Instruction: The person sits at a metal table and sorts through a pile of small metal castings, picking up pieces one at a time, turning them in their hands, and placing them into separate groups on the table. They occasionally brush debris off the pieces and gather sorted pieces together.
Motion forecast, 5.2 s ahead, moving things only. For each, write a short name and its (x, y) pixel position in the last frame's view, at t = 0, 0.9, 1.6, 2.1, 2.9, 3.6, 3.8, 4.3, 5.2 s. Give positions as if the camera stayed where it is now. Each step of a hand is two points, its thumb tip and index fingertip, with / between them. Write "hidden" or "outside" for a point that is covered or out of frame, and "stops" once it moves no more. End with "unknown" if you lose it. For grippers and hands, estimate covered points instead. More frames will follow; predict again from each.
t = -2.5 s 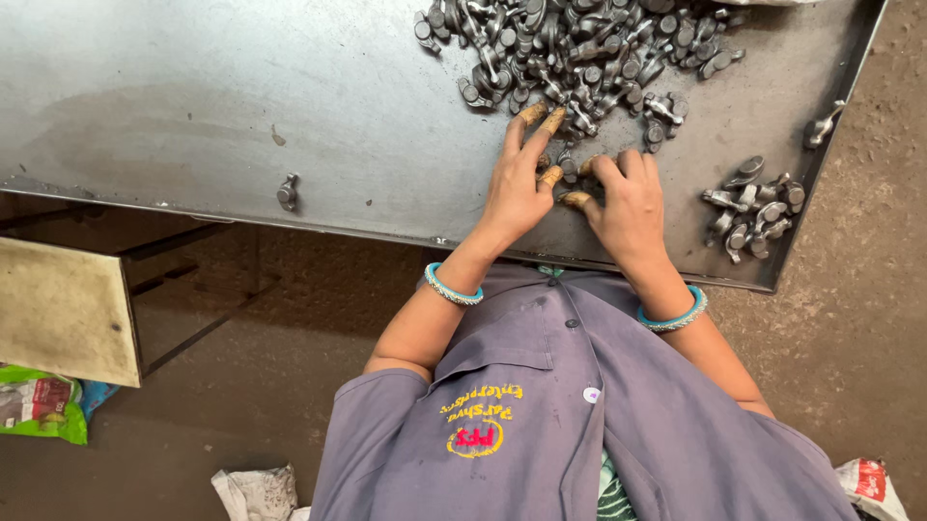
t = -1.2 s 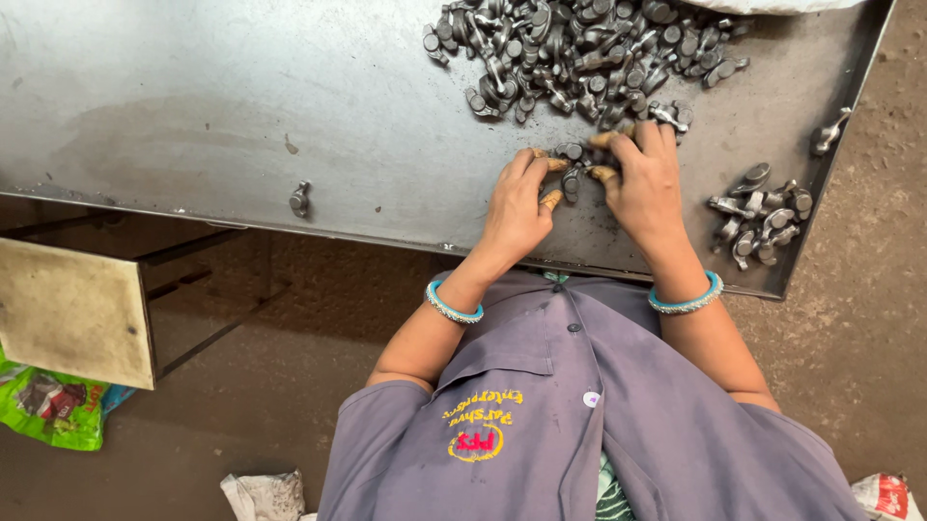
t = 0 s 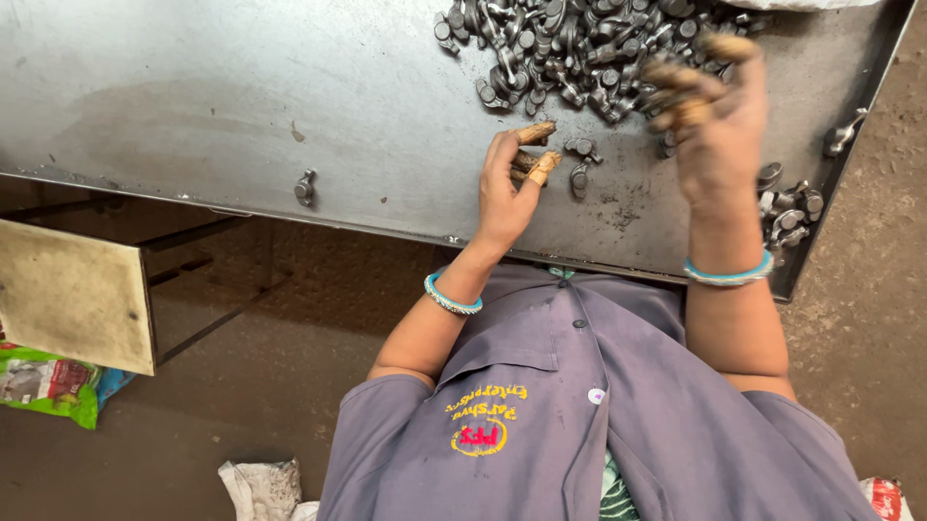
small grey metal casting: (579, 181) (612, 182) hidden hidden hidden hidden hidden hidden hidden
small grey metal casting: (582, 149) hidden (588, 171) (622, 183) hidden hidden hidden hidden hidden
small grey metal casting: hidden hidden hidden hidden (589, 178) (602, 170) (602, 170) (602, 170) (614, 170)
small grey metal casting: hidden hidden hidden hidden (588, 159) (634, 162) (634, 159) (626, 182) hidden
left hand: (544, 166)/(543, 130) (585, 184)/(587, 165) (520, 135)/(523, 60) (529, 166)/(536, 104) (572, 199)/(567, 153) (565, 187)/(555, 148) (579, 187)/(575, 146) (571, 189)/(570, 146) (587, 199)/(579, 155)
right hand: (669, 98)/(696, 58) (626, 166)/(621, 153) (569, 195)/(600, 156) (642, 182)/(636, 163) (638, 142)/(661, 115) (633, 177)/(646, 149) (646, 169)/(656, 150) (639, 187)/(637, 167) (625, 163)/(640, 147)

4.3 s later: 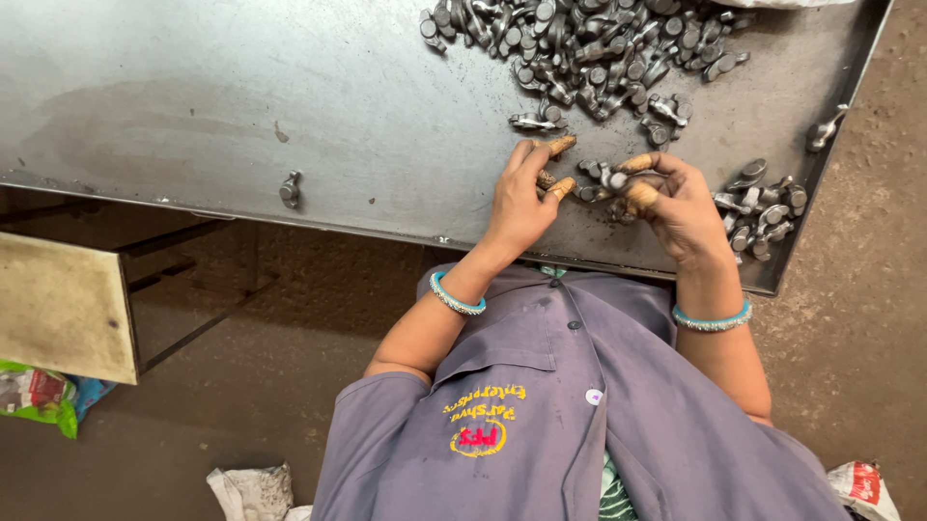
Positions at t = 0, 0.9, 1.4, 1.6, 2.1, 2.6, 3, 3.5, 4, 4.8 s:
small grey metal casting: (530, 123) (530, 123) (530, 123) (530, 123) (525, 127) (536, 130) (558, 175) (554, 187) (550, 188) (599, 191)
small grey metal casting: (550, 111) (550, 111) (550, 111) (550, 111) (550, 111) (555, 120) (579, 165) stops
small grey metal casting: (589, 192) (589, 192) (589, 192) (589, 192) (589, 192) (586, 193) (621, 193) (612, 206) hidden hidden
small grey metal casting: (589, 169) (602, 168) (603, 189) (592, 195) (675, 123) hidden hidden hidden hidden hidden
left hand: (560, 186)/(558, 144) (576, 196)/(567, 153) (581, 185)/(579, 176) (576, 179)/(575, 173) (536, 144)/(535, 113) (527, 145)/(544, 106) (554, 186)/(565, 154) (546, 200)/(552, 174) (538, 201)/(546, 172) (573, 187)/(579, 168)
right hand: (627, 184)/(625, 164) (613, 160)/(628, 144) (616, 180)/(614, 166) (604, 196)/(603, 175) (689, 120)/(710, 83) (565, 210)/(590, 182) (639, 176)/(628, 168) (611, 201)/(612, 187) (585, 181)/(595, 160) (614, 187)/(604, 181)

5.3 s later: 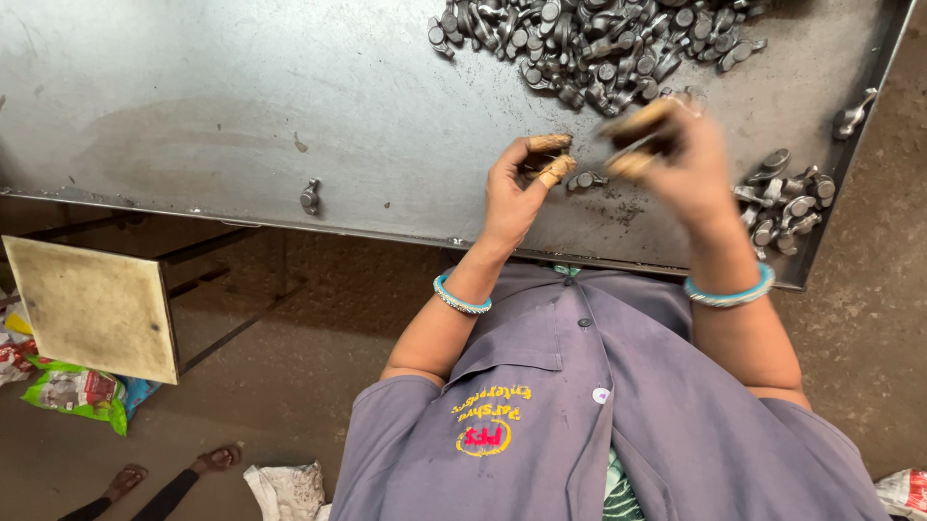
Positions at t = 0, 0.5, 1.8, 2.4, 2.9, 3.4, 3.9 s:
small grey metal casting: (585, 181) (610, 174) hidden hidden hidden hidden hidden
small grey metal casting: hidden hidden hidden hidden (587, 144) (622, 163) (621, 175)
left hand: (563, 163)/(563, 141) (592, 204)/(583, 163) (562, 115)/(567, 65) (579, 173)/(573, 124) (562, 180)/(558, 148) (586, 179)/(595, 143) (596, 162)/(600, 146)
right hand: (609, 162)/(628, 133) (623, 171)/(632, 153) (610, 164)/(631, 144) (632, 204)/(628, 185) (627, 147)/(605, 116) (634, 178)/(642, 151) (627, 191)/(654, 162)

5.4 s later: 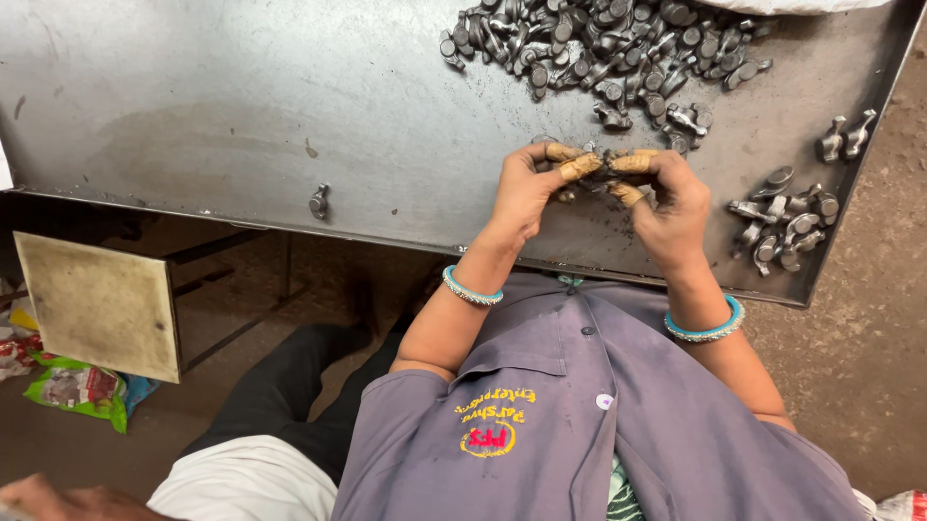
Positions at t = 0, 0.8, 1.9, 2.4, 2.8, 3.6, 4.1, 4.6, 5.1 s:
small grey metal casting: (601, 168) (686, 95) hidden hidden hidden hidden hidden hidden hidden
small grey metal casting: (543, 142) (548, 148) (555, 150) (555, 149) (568, 156) (578, 158) (578, 158) (578, 158) (563, 148)
small grey metal casting: hidden (590, 184) (590, 184) (590, 184) (590, 184) (603, 183) (631, 190) (633, 184) hidden
small grey metal casting: hidden (588, 156) (588, 156) (584, 157) (630, 182) hidden hidden hidden hidden
left hand: (587, 158)/(586, 150) (566, 164)/(551, 149) (574, 191)/(543, 129) (552, 192)/(535, 139) (568, 195)/(551, 142) (561, 192)/(547, 143) (612, 225)/(595, 168) (599, 193)/(566, 133) (491, 88)/outside
right hand: (617, 184)/(626, 161) (677, 111)/(700, 99) (655, 193)/(647, 174) (617, 172)/(580, 140) (626, 193)/(646, 163) (587, 204)/(610, 162) (655, 184)/(659, 156) (657, 163)/(652, 147) (561, 174)/(558, 156)

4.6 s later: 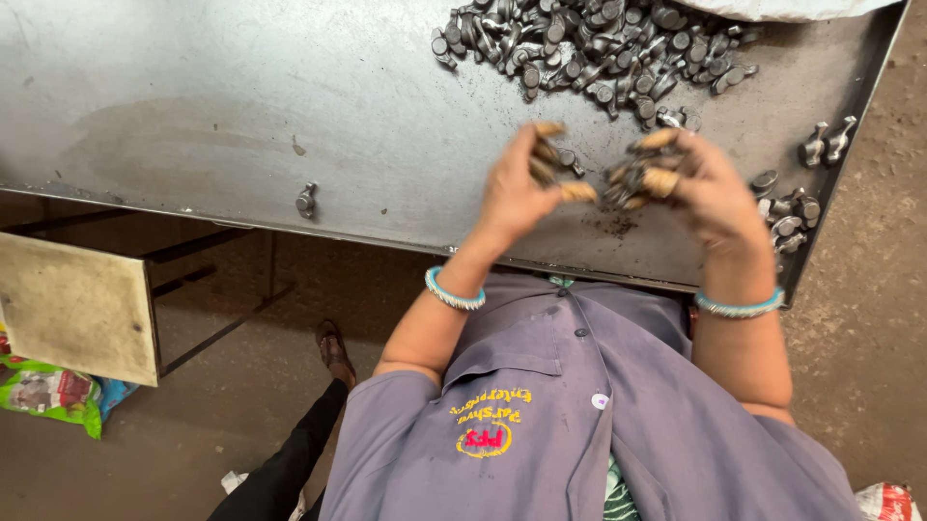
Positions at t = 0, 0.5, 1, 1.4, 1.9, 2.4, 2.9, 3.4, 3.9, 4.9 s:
small grey metal casting: (571, 162) (553, 149) (606, 189) (614, 188) (611, 206) (670, 109) hidden hidden hidden hidden
small grey metal casting: hidden hidden hidden hidden hidden hidden (626, 189) (628, 200) (660, 121) hidden
left hand: (588, 194)/(557, 134) (482, 87)/outside (500, 156)/(534, 65) (578, 217)/(576, 162) (577, 216)/(586, 194) (555, 204)/(538, 163) (533, 203)/(526, 157) (548, 195)/(524, 149) (537, 201)/(520, 156) (575, 215)/(570, 167)
right hand: (645, 165)/(641, 149) (551, 175)/(548, 156) (631, 193)/(646, 168) (639, 193)/(646, 172) (629, 201)/(624, 184) (668, 124)/(685, 91) (628, 208)/(632, 174) (646, 202)/(648, 178) (652, 131)/(674, 94) (627, 207)/(642, 177)

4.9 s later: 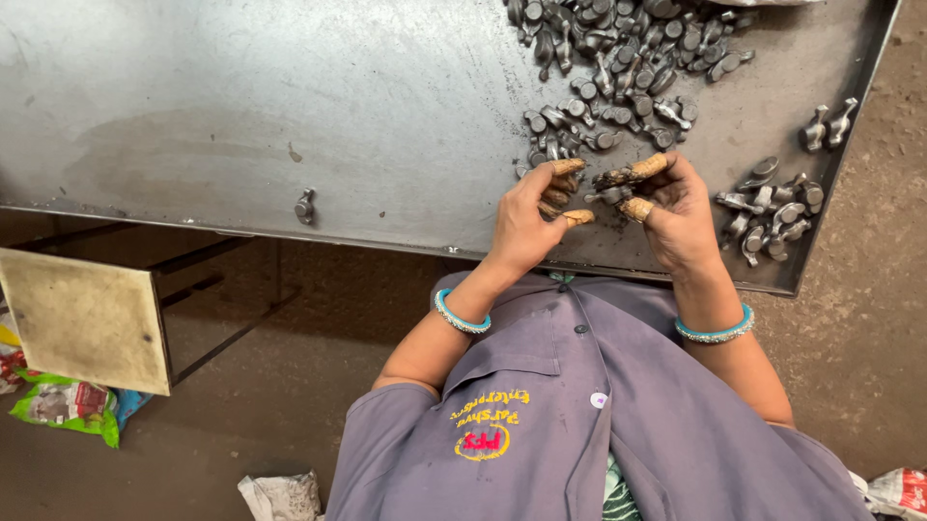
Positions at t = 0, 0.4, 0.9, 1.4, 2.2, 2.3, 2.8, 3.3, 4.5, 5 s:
small grey metal casting: (611, 185) (608, 210) hidden hidden hidden hidden hidden hidden hidden hidden
small grey metal casting: (604, 140) (604, 140) (618, 161) (631, 181) hidden hidden hidden hidden hidden hidden
small grey metal casting: hidden hidden hidden (580, 149) (575, 144) (567, 146) (610, 159) hidden hidden hidden
small grey metal casting: hidden hidden hidden hidden hidden hidden hidden (574, 161) (547, 157) (616, 176)
left hand: (575, 210)/(567, 162) (577, 209)/(578, 162) (563, 190)/(550, 149) (570, 196)/(558, 156) (540, 186)/(530, 149) (542, 186)/(531, 150) (540, 189)/(537, 150) (536, 193)/(514, 144) (529, 198)/(512, 142) (556, 201)/(545, 160)
right hand: (627, 200)/(641, 169) (619, 207)/(615, 187) (610, 152)/(616, 120) (651, 180)/(649, 161) (578, 160)/(595, 137) (579, 160)/(596, 144) (636, 146)/(645, 123) (569, 180)/(579, 140) (573, 173)/(546, 151) (623, 179)/(637, 156)

